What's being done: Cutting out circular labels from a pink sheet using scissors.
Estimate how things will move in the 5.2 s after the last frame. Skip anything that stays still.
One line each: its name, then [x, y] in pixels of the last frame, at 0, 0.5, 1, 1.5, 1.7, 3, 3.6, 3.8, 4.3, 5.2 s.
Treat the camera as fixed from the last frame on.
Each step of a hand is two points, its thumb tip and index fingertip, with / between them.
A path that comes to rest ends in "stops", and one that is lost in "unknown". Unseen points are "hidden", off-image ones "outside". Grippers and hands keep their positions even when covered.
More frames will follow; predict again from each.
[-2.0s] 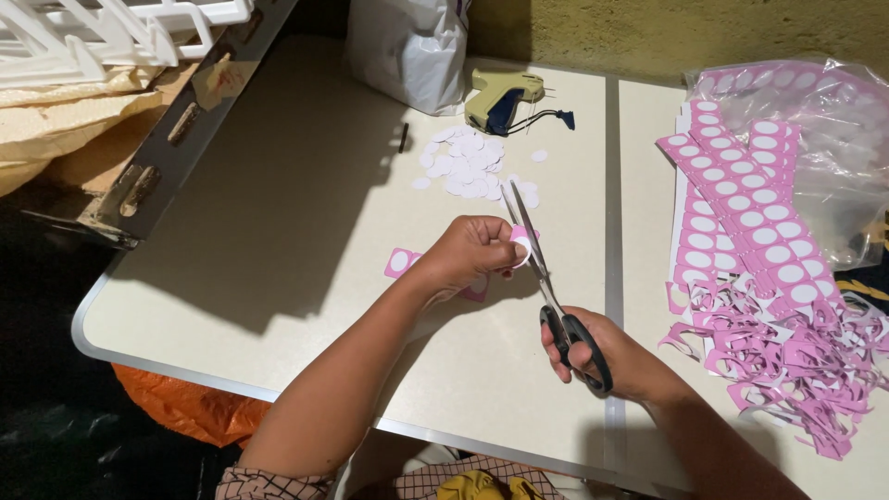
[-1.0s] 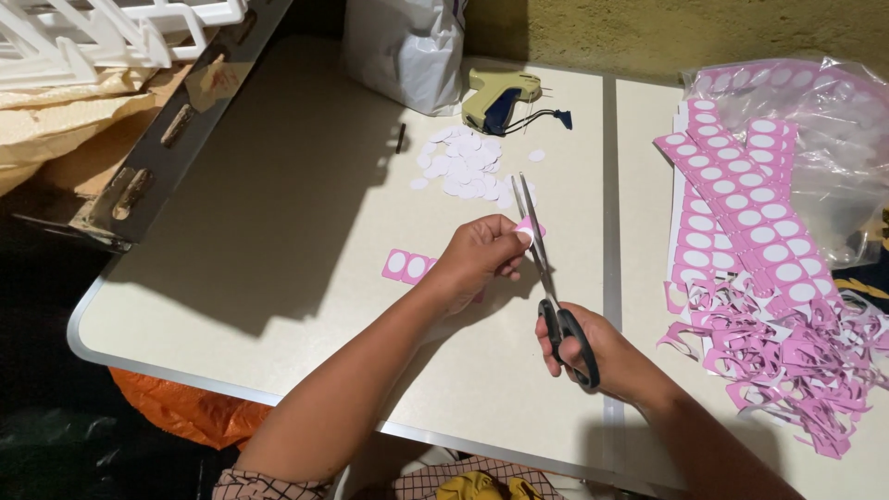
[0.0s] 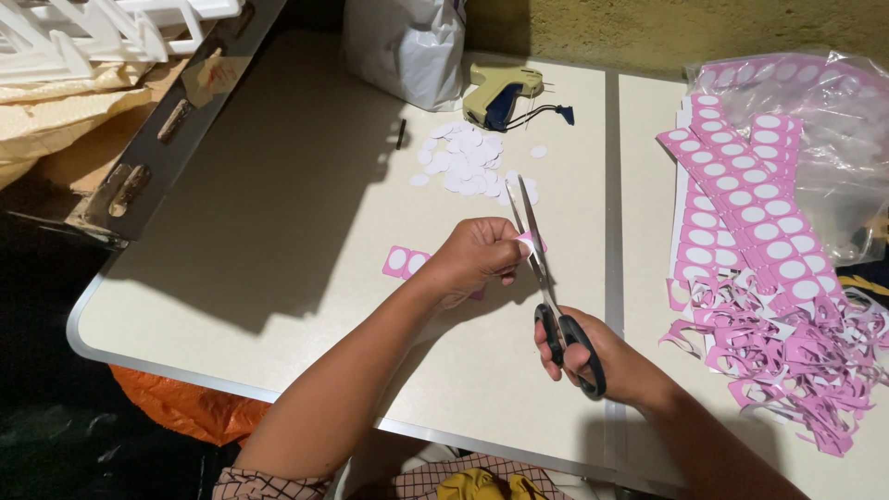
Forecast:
black-handled scissors: [550, 297] [546, 304] [560, 280] [557, 293] [557, 294] [547, 307] [542, 311] [545, 309] [552, 289] [554, 297]
small pink piece with white label: [529, 244] [518, 252] [536, 224] [529, 242] [527, 242] [508, 251] [499, 258] [504, 255] [527, 231] [525, 246]
left hand: [528, 254]/[517, 257] [515, 259]/[504, 261] [534, 239]/[524, 248] [535, 257]/[523, 260] [533, 257]/[519, 260] [512, 266]/[502, 268] [504, 277]/[488, 278] [510, 272]/[492, 273] [532, 244]/[520, 250] [531, 260]/[514, 265]
right hand: [581, 350]/[542, 344] [574, 353]/[544, 345] [575, 321]/[545, 326] [592, 346]/[537, 335] [597, 347]/[540, 337] [581, 357]/[549, 352] [579, 365]/[552, 356] [575, 357]/[552, 356] [579, 339]/[539, 332] [588, 350]/[544, 342]

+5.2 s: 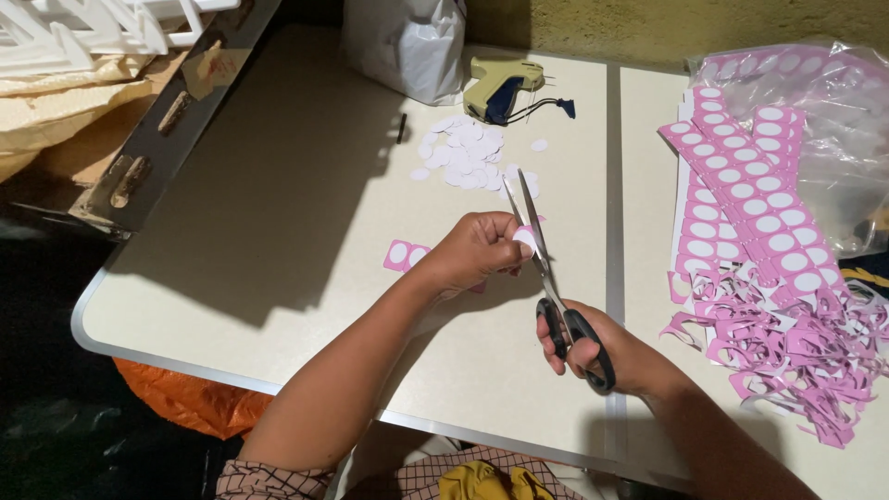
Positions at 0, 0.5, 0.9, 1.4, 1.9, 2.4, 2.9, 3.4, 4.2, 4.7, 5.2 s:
small pink piece with white label: [525, 240] [519, 245] [515, 250] [508, 253] [516, 239] [531, 236] [530, 243] [523, 245] [524, 228] [525, 242] [518, 247]
left hand: [531, 254]/[514, 259] [523, 260]/[505, 263] [517, 262]/[503, 265] [511, 267]/[496, 268] [516, 248]/[505, 255] [530, 241]/[524, 237] [525, 250]/[525, 244] [518, 250]/[517, 248] [531, 233]/[517, 240] [531, 254]/[517, 257] [523, 260]/[510, 263]
right hand: [589, 345]/[545, 337] [584, 347]/[547, 342] [579, 351]/[550, 344] [574, 355]/[549, 349] [573, 337]/[548, 340] [583, 330]/[543, 326] [586, 343]/[542, 335] [584, 343]/[545, 339] [572, 321]/[545, 328] [591, 340]/[547, 336] [582, 356]/[546, 346]

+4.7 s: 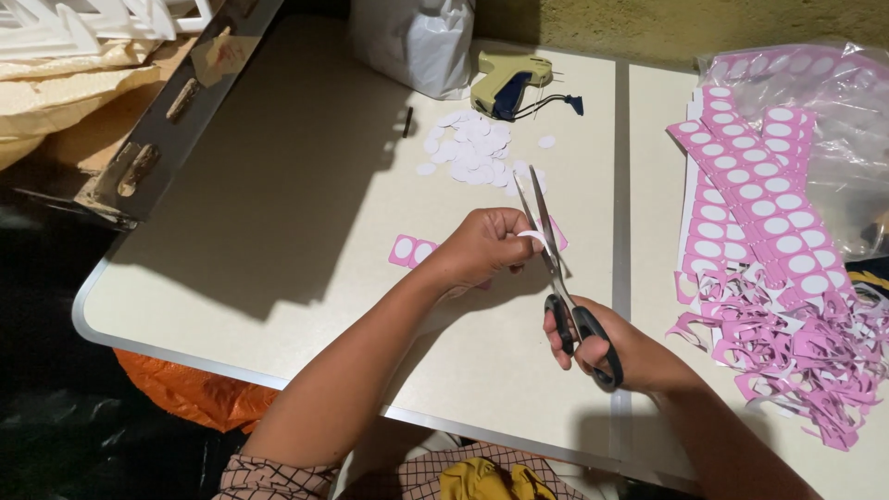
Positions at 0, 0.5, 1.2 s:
small pink piece with white label: [535, 239] [527, 244] [518, 251]
left hand: [540, 251]/[526, 254] [532, 258]/[518, 261] [523, 267]/[504, 269]
right hand: [601, 339]/[553, 334] [592, 355]/[552, 344] [585, 358]/[567, 351]

